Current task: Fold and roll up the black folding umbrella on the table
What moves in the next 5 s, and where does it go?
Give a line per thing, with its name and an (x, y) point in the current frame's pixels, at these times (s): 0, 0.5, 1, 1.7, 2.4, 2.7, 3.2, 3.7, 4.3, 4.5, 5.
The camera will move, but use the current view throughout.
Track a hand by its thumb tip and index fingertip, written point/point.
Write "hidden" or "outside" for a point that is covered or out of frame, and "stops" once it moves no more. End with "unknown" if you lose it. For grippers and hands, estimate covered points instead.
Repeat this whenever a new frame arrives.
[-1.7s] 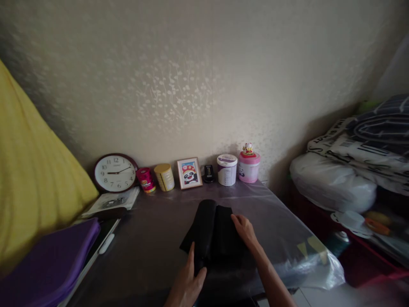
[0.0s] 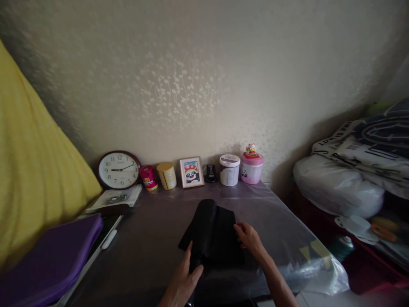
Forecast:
left hand: (199, 265)/(191, 242) (199, 264)/(191, 241) (201, 268)/(191, 242) (199, 269)/(188, 247) (199, 274)/(197, 244) (200, 274)/(195, 242) (199, 273)/(190, 245) (198, 271)/(190, 244) (197, 267)/(188, 245) stops
right hand: (237, 225)/(235, 225) (234, 219)/(233, 221) (223, 209)/(222, 210) (200, 211)/(202, 208) (204, 229)/(198, 227) (205, 208)/(201, 203) (196, 225)/(191, 227) (229, 216)/(225, 213) (236, 218)/(233, 220) (233, 219)/(232, 222) (230, 217)/(230, 221)

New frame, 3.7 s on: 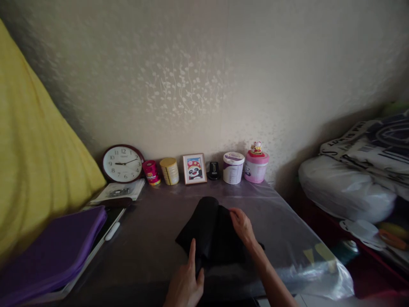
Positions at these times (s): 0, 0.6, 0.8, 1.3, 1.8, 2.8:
right hand: (232, 214)/(227, 211) (239, 217)/(236, 218) (235, 217)/(234, 221) (232, 215)/(232, 219) (221, 206)/(221, 213) (200, 216)/(198, 208)

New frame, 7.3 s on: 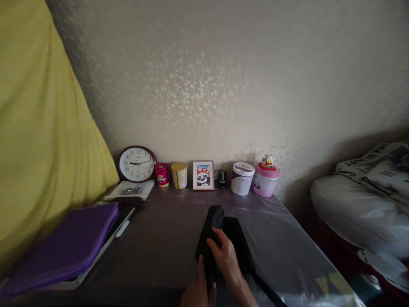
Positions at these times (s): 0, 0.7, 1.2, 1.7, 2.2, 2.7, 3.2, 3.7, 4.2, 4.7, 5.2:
left hand: (211, 283)/(199, 257) (204, 287)/(204, 264) (221, 236)/(227, 235) (214, 217)/(215, 208) (206, 260)/(207, 247) (212, 279)/(206, 252) (213, 282)/(204, 251) (212, 283)/(203, 253) (212, 285)/(200, 257) (211, 283)/(203, 253) (211, 282)/(202, 250)
right hand: (211, 239)/(209, 229) (204, 254)/(199, 254) (203, 264)/(197, 259) (203, 263)/(200, 266) (205, 265)/(200, 270) (248, 239)/(248, 233) (236, 238)/(235, 234) (210, 228)/(212, 223) (206, 236)/(207, 229) (203, 243)/(197, 240) (210, 225)/(205, 223)

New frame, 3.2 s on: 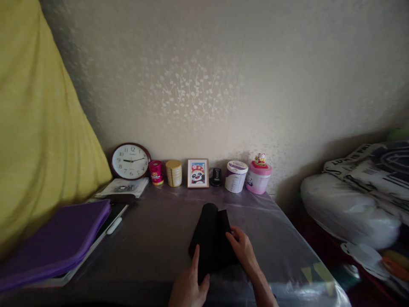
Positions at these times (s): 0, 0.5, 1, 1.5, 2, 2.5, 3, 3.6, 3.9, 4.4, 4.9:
black folding umbrella: (210, 240) (209, 240) (209, 240) (209, 239) (208, 239) (206, 239) (205, 240) (204, 240) (203, 239) (202, 238) (201, 237)
left hand: (205, 274)/(197, 245) (204, 275)/(195, 247) (204, 277)/(193, 251) (203, 275)/(196, 247) (203, 274)/(195, 245) (200, 265)/(190, 243) (201, 267)/(191, 243) (200, 265)/(188, 245) (197, 265)/(189, 244) (199, 263)/(188, 245) (192, 279)/(184, 249)
right hand: (228, 232)/(228, 229) (203, 223)/(205, 218) (199, 231)/(200, 224) (195, 237)/(190, 235) (203, 220)/(198, 219) (229, 218)/(227, 220) (224, 231)/(225, 227) (216, 240)/(218, 231) (204, 231)/(204, 223) (193, 236)/(191, 229) (185, 246)/(182, 251)

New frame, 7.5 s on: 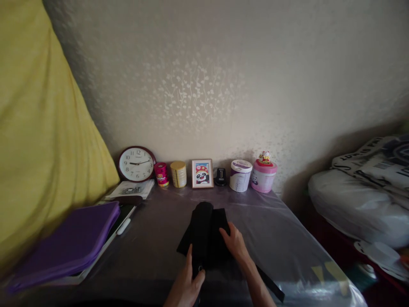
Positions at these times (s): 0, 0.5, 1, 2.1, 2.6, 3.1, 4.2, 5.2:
right hand: (222, 228)/(224, 223) (209, 220)/(210, 214) (198, 224)/(201, 217) (190, 248)/(186, 249) (195, 255)/(189, 253) (205, 241)/(196, 241) (228, 221)/(224, 221) (206, 241)/(205, 228)

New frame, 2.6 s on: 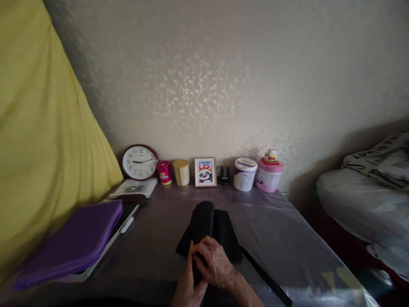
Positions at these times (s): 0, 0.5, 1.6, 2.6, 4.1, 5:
right hand: (198, 257)/(191, 255) (208, 244)/(199, 243) (232, 222)/(228, 222) (210, 242)/(208, 229) (201, 250)/(194, 245) (203, 244)/(196, 238)

